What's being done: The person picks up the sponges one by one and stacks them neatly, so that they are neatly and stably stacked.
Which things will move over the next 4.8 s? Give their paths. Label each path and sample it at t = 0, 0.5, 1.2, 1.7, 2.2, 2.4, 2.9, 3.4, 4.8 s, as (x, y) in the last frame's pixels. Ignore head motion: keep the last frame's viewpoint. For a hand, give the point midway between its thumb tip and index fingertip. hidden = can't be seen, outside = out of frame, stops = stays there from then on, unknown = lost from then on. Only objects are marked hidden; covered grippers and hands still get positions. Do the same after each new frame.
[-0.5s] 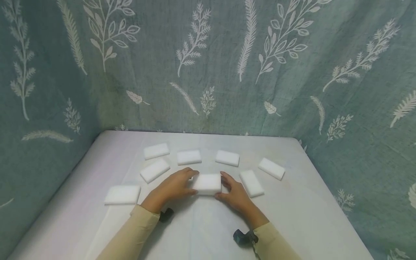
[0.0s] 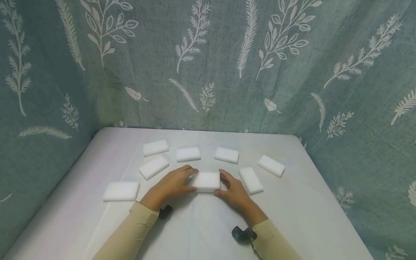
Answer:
white rectangular sponge: (154, 167) (154, 167) (154, 167) (154, 167) (154, 167) (154, 167) (154, 166) (155, 166) (186, 169)
left hand: (192, 180) (193, 181) (193, 179) (193, 177) (193, 179) (193, 179) (169, 168) (146, 169) (174, 170)

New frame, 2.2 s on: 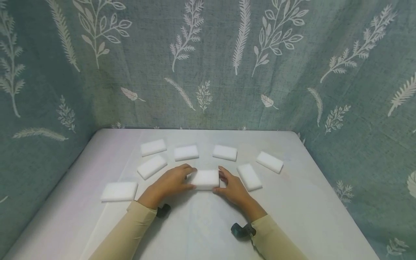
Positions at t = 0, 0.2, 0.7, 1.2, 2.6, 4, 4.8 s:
white rectangular sponge: (151, 167) (151, 167) (152, 166) (152, 166) (183, 168) (201, 175) (203, 177)
left hand: (191, 178) (191, 178) (166, 168) (143, 169) (171, 169) (188, 175) (191, 177)

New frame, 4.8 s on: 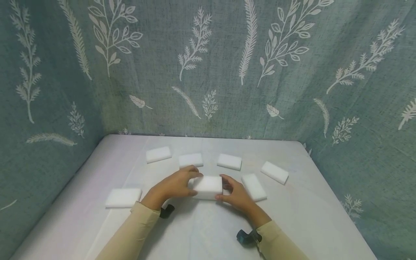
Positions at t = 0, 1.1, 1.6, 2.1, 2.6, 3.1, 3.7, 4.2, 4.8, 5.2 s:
white rectangular sponge: (124, 198) (124, 198) (124, 198) (124, 198) (122, 199) (123, 198) (137, 193) (150, 188) (161, 188) (168, 186)
left hand: (195, 184) (168, 187) (150, 186) (135, 190) (123, 195) (119, 195) (134, 191) (144, 186) (155, 185) (162, 184)

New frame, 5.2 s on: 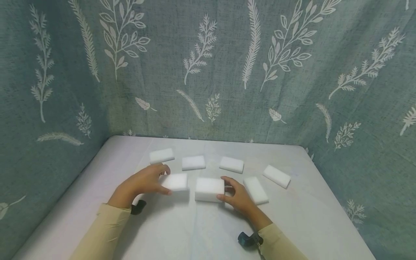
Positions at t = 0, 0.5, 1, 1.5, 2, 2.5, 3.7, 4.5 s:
white rectangular sponge: (174, 183) (185, 182) (194, 181) (200, 181) (206, 182) (210, 182) stops
left hand: (165, 184) (176, 183) (186, 182) (192, 183) (199, 183) (202, 183) (204, 182) (180, 177)

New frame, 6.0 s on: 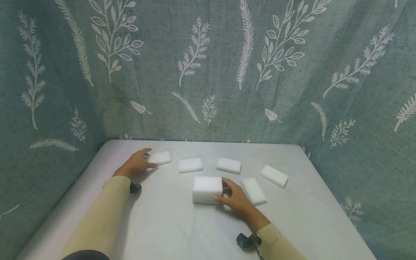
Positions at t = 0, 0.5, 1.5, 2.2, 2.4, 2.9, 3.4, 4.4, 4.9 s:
white rectangular sponge: (159, 158) (159, 159) (162, 168) (166, 171) (167, 171) (171, 168) (180, 168) (198, 175) (202, 177)
left hand: (150, 157) (148, 158) (151, 167) (157, 172) (157, 172) (161, 169) (170, 168) (188, 174) (192, 176)

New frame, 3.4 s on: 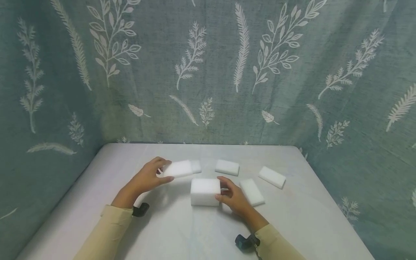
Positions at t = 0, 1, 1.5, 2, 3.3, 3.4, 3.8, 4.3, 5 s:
white rectangular sponge: (178, 170) (196, 176) (200, 178) (205, 181) stops
left hand: (168, 171) (186, 176) (190, 178) (195, 180) (196, 181) (196, 181) (195, 180) (184, 167) (176, 163)

